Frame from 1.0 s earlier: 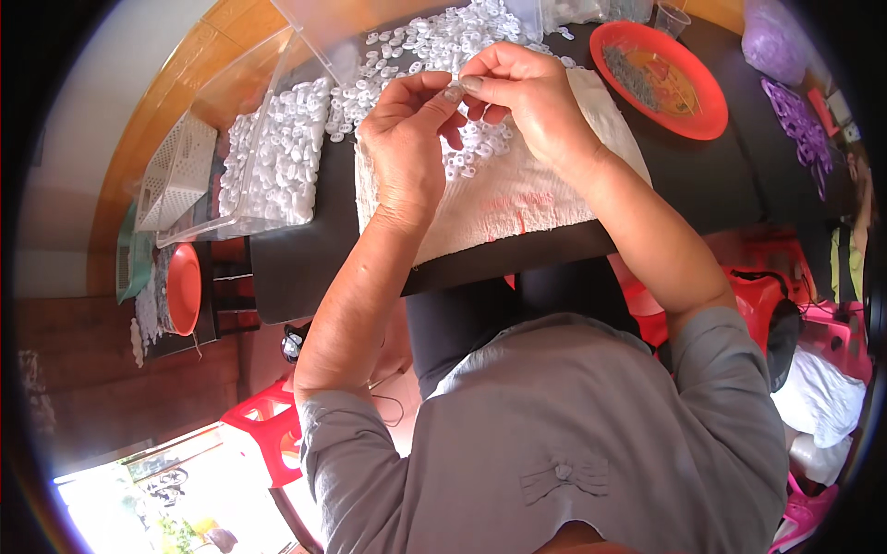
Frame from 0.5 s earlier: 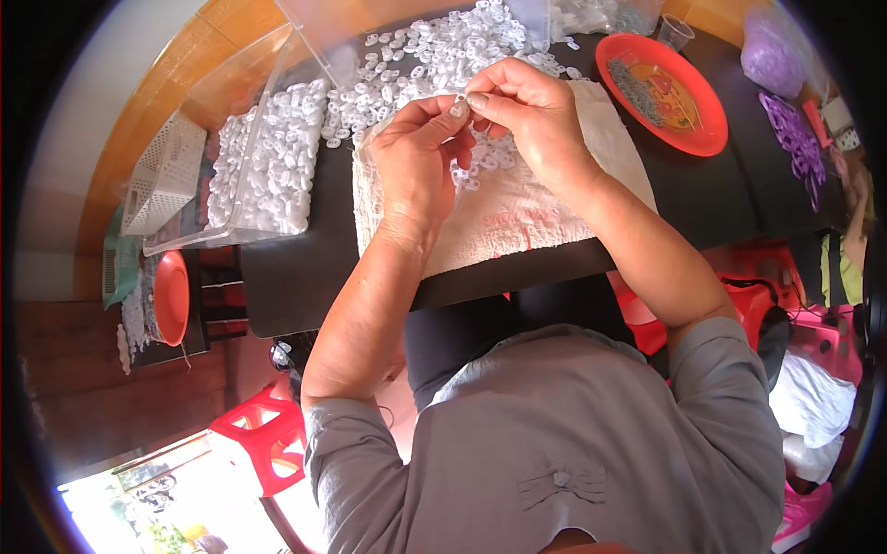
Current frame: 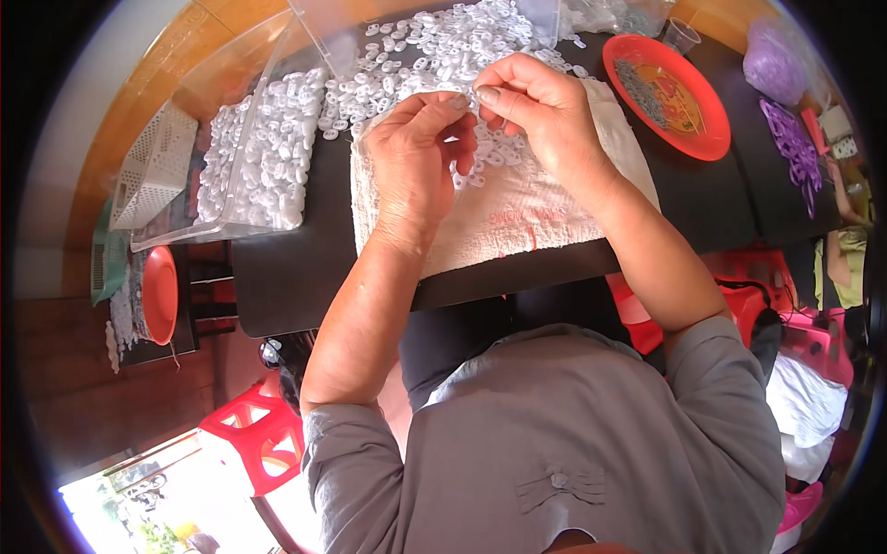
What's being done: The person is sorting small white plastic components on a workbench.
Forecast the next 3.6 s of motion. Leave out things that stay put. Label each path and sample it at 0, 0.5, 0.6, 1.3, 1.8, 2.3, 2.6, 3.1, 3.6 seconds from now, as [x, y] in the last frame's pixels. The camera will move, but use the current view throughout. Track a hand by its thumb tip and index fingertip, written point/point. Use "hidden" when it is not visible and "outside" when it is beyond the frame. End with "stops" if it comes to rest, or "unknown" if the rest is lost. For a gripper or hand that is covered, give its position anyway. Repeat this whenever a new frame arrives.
small white plastic component: [470, 94] [471, 91] [471, 92] [462, 107] [384, 85] [394, 81] stops
small white plastic component: hidden hidden hidden hidden hidden hidden hidden [457, 158] [501, 73]
left hand: [457, 100]/[460, 102] [461, 99]/[464, 104] [462, 100]/[464, 105] [460, 113]/[464, 117] [384, 90]/[386, 89] [393, 88]/[397, 88] stops
right hand: [485, 91]/[479, 92] [487, 90]/[484, 90] [486, 92]/[484, 92] [476, 111]/[472, 115] [478, 139]/[473, 137] [489, 159]/[477, 157] [487, 153]/[476, 151] [470, 164]/[471, 159] [510, 69]/[507, 82]

